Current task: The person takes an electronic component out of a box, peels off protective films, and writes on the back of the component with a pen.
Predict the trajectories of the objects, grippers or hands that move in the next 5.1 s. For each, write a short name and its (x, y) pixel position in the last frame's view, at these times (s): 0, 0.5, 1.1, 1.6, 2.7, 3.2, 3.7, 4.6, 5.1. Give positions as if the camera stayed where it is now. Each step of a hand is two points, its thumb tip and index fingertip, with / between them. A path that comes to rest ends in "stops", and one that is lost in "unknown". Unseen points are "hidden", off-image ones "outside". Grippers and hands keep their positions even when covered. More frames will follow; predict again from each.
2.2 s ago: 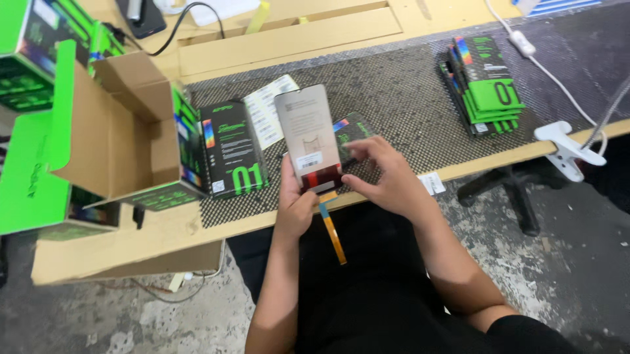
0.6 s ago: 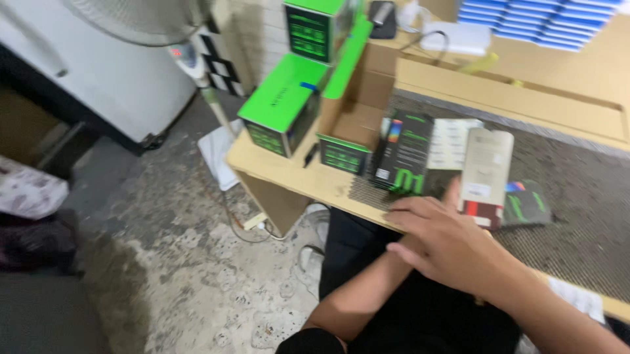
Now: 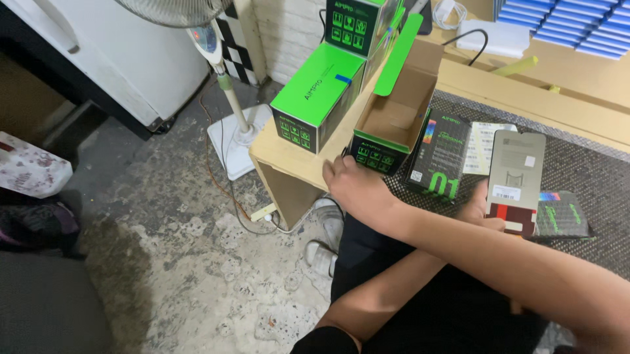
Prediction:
phone display panel with orange flex cable: (515, 182) (520, 183) (523, 193) (524, 193) (512, 190) stops
black pen: (345, 153) (340, 217) outside outside (591, 257) (587, 257) (586, 256) (591, 257) (594, 257)
left hand: (502, 230)/(508, 184) (504, 243)/(512, 195) (499, 238)/(516, 199) (512, 223)/(514, 197) (496, 224)/(505, 197) (496, 223)/(507, 197) (494, 222)/(504, 196) (490, 218)/(501, 195) (495, 220)/(504, 196)
right hand: (343, 180)/(334, 176) (341, 293)/(336, 259) outside outside (516, 225)/(526, 230) stops

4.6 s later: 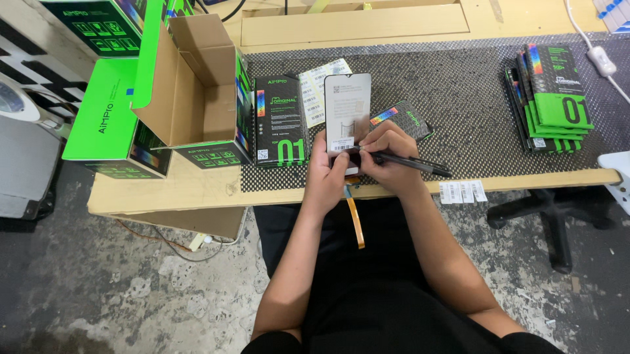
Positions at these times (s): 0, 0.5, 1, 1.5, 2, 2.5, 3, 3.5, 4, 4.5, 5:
phone display panel with orange flex cable: (348, 122) (346, 121) (345, 120) (347, 126) (347, 129) (342, 126) (353, 122) (445, 132) (493, 125) (510, 125) (510, 127)
black pen: (403, 161) (402, 161) (408, 156) (440, 172) (480, 120) (474, 134) stops
flat black and green screen package: (393, 125) (393, 125) (393, 125) (393, 125) (393, 125) (393, 125) (393, 125) (393, 125) (381, 137) (403, 153) (407, 162)
left hand: (344, 158)/(344, 132) (347, 158)/(345, 132) (347, 160)/(346, 133) (345, 160)/(344, 133) (347, 163)/(343, 135) (339, 162)/(339, 132) (355, 188)/(349, 138) (404, 204)/(425, 144) (395, 170)/(379, 115) (405, 198)/(406, 133) (405, 201)/(408, 145)
right hand: (357, 155)/(366, 155) (357, 155)/(366, 155) (363, 151)/(373, 156) (444, 173)/(456, 124) (473, 140)/(485, 94) (412, 205)/(408, 196) (374, 211)/(375, 194) (426, 178)/(436, 147) (478, 161)/(499, 135) (499, 162)/(527, 129) (499, 166)/(530, 125)

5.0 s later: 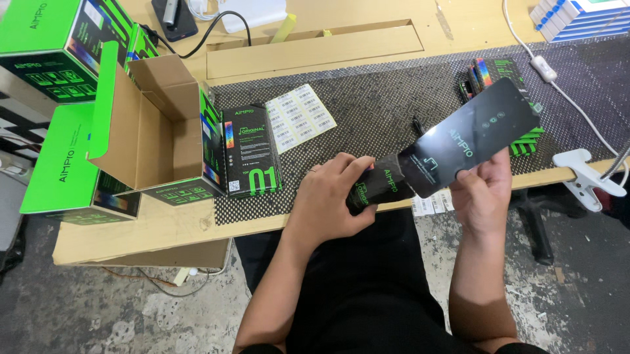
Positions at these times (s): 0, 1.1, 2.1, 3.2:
flat black and green screen package: (366, 187) (504, 88) (505, 82) (497, 98)
left hand: (377, 219)/(374, 165) (453, 134)/(428, 86) (480, 121)/(454, 99) (478, 134)/(468, 114)
right hand: (462, 175)/(485, 135) (471, 155)/(489, 121) (493, 113)/(495, 100) (497, 121)/(505, 113)

